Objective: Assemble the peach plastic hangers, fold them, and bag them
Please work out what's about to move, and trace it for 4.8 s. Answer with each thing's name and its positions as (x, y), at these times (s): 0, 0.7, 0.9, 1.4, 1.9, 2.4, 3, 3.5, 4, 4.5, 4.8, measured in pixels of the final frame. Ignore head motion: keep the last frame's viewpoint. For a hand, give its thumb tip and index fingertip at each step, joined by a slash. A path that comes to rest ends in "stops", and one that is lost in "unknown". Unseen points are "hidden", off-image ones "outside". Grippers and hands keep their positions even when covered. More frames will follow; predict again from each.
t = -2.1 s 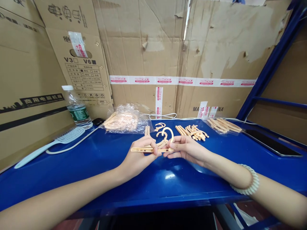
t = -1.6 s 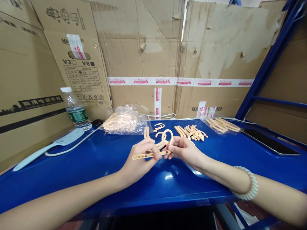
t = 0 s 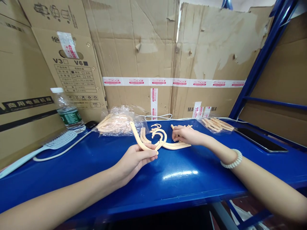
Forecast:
peach plastic hanger hook: (163, 134) (161, 133) (158, 135) (152, 140) (150, 147) (149, 146) (157, 108) (158, 126) (161, 137) stops
peach plastic hanger arm: (139, 140) (137, 143) (135, 142) (137, 145) (138, 147) (136, 146) (132, 126) (140, 140) (146, 155) stops
peach plastic hanger arm: (174, 129) (167, 129) (165, 131) (165, 128) (168, 137) (166, 142) (173, 128) (173, 139) (176, 153) stops
left hand: (159, 152)/(156, 148) (159, 151)/(157, 146) (159, 152)/(155, 147) (161, 155)/(154, 151) (162, 160)/(158, 155) (159, 159)/(156, 154) (138, 129)/(139, 124) (135, 143)/(135, 140) (136, 155)/(136, 155) stops
right hand: (175, 138)/(174, 141) (173, 129)/(171, 130) (171, 135)/(169, 129) (164, 142)/(163, 140) (160, 154)/(160, 149) (159, 161)/(162, 155) (179, 130)/(179, 126) (185, 140)/(186, 137) (189, 154)/(190, 149) (190, 151)/(189, 148) (190, 151)/(191, 148)

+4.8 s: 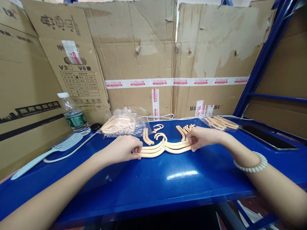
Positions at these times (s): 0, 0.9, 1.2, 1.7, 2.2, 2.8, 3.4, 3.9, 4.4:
left hand: (139, 155)/(137, 155) (140, 156)/(136, 154) (140, 148)/(134, 149) (133, 138)/(135, 139) (121, 132)/(119, 130) (132, 134)/(134, 136) (140, 142)/(149, 142) stops
right hand: (193, 151)/(193, 147) (196, 150)/(196, 146) (189, 142)/(194, 140) (188, 122)/(192, 124) (187, 123)/(192, 125) (185, 126)/(190, 128) (185, 130)/(190, 133) (184, 128)/(188, 131) (183, 129)/(181, 126)

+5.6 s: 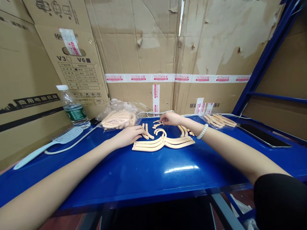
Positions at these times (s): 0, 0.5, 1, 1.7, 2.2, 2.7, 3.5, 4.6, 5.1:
peach plastic hanger hook: (159, 121) (158, 121) (173, 111) (166, 121) (169, 121) (168, 124) (169, 127) (156, 127) (159, 126)
peach plastic hanger arm: (144, 133) (144, 133) (144, 124) (148, 131) (142, 139) (144, 143) (145, 146) (144, 135) (143, 135)
peach plastic hanger arm: (181, 130) (181, 130) (181, 130) (181, 130) (181, 130) (181, 130) (181, 130) (180, 127) (179, 125)
left hand: (142, 135)/(147, 137) (143, 135)/(148, 137) (141, 130)/(146, 133) (158, 142)/(152, 132) (157, 141)/(149, 143) (158, 145)/(152, 148) (161, 147)/(154, 149) (162, 147)/(157, 144) (161, 144)/(157, 142)
right hand: (164, 124)/(161, 123) (160, 124)/(159, 124) (173, 109)/(173, 111) (166, 136)/(170, 128) (166, 137)/(165, 136) (164, 139)/(165, 140) (161, 142)/(165, 140) (184, 132)/(180, 134) (178, 130)/(176, 133)

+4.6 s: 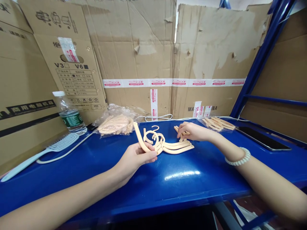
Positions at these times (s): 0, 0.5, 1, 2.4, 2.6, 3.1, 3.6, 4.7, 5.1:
peach plastic hanger hook: (153, 134) (155, 132) (153, 133) (149, 151) (149, 153) (149, 150) (152, 137) (162, 141) (162, 140)
peach plastic hanger arm: (141, 142) (140, 142) (138, 142) (135, 151) (137, 152) (136, 150) (138, 146) (149, 161) (149, 160)
peach plastic hanger arm: (178, 132) (177, 130) (165, 129) (167, 136) (167, 138) (166, 141) (167, 134) (178, 157) (177, 156)
left hand: (160, 154)/(155, 151) (159, 151)/(155, 148) (161, 152)/(156, 148) (160, 163)/(157, 159) (161, 167)/(159, 162) (161, 164)/(157, 160) (162, 156)/(157, 153) (139, 159)/(136, 158) (138, 158)/(136, 158)
right hand: (183, 137)/(178, 139) (176, 135)/(175, 138) (173, 127)/(171, 127) (162, 158)/(160, 153) (163, 161)/(160, 156) (161, 165)/(160, 156) (158, 157)/(163, 153) (188, 157)/(189, 153) (188, 156)/(189, 152)

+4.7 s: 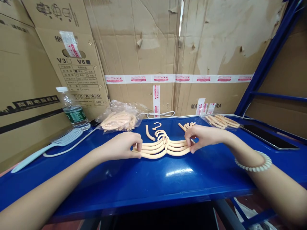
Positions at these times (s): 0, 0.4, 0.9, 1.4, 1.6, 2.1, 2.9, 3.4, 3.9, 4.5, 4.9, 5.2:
left hand: (141, 155)/(138, 153) (140, 153)/(138, 154) (141, 152)/(137, 152) (139, 152)/(136, 152) (138, 152)/(136, 152) (136, 152)/(134, 151) (138, 149)/(131, 150) (138, 148)/(131, 149) (138, 146)/(133, 148) (140, 142)/(137, 147) (140, 135)/(145, 138) (145, 134)/(150, 136)
right hand: (190, 153)/(191, 149) (190, 152)/(191, 149) (191, 149)/(192, 144) (195, 154)/(192, 143) (196, 149)/(193, 141) (196, 146)/(195, 140) (189, 139)/(194, 138) (187, 132)/(191, 133) (184, 127)/(189, 130) (181, 131)/(186, 133) (172, 127)/(169, 125) (162, 125)/(158, 127)

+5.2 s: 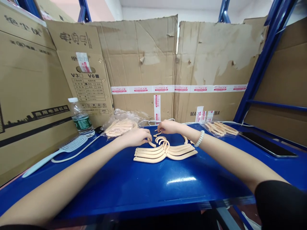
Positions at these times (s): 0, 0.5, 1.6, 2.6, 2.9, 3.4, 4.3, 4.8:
peach plastic hanger hook: (158, 130) (157, 126) (170, 129) (165, 137) (167, 136) (170, 138) (165, 137) (162, 134)
peach plastic hanger arm: (150, 142) (151, 138) (142, 147) (148, 157) (149, 159) (147, 156) (144, 145) (139, 147)
left hand: (147, 141)/(151, 143) (150, 138)/(152, 140) (156, 151)/(149, 149) (157, 158)/(156, 162) (158, 158)/(157, 162) (160, 157)/(155, 161) (162, 156)/(153, 154) (159, 154)/(155, 151)
right hand: (163, 132)/(159, 134) (159, 127)/(158, 127) (168, 145)/(169, 134) (163, 149)/(164, 152) (163, 150)/(166, 151) (163, 150)/(167, 150) (171, 137)/(169, 140) (190, 140)/(184, 144)

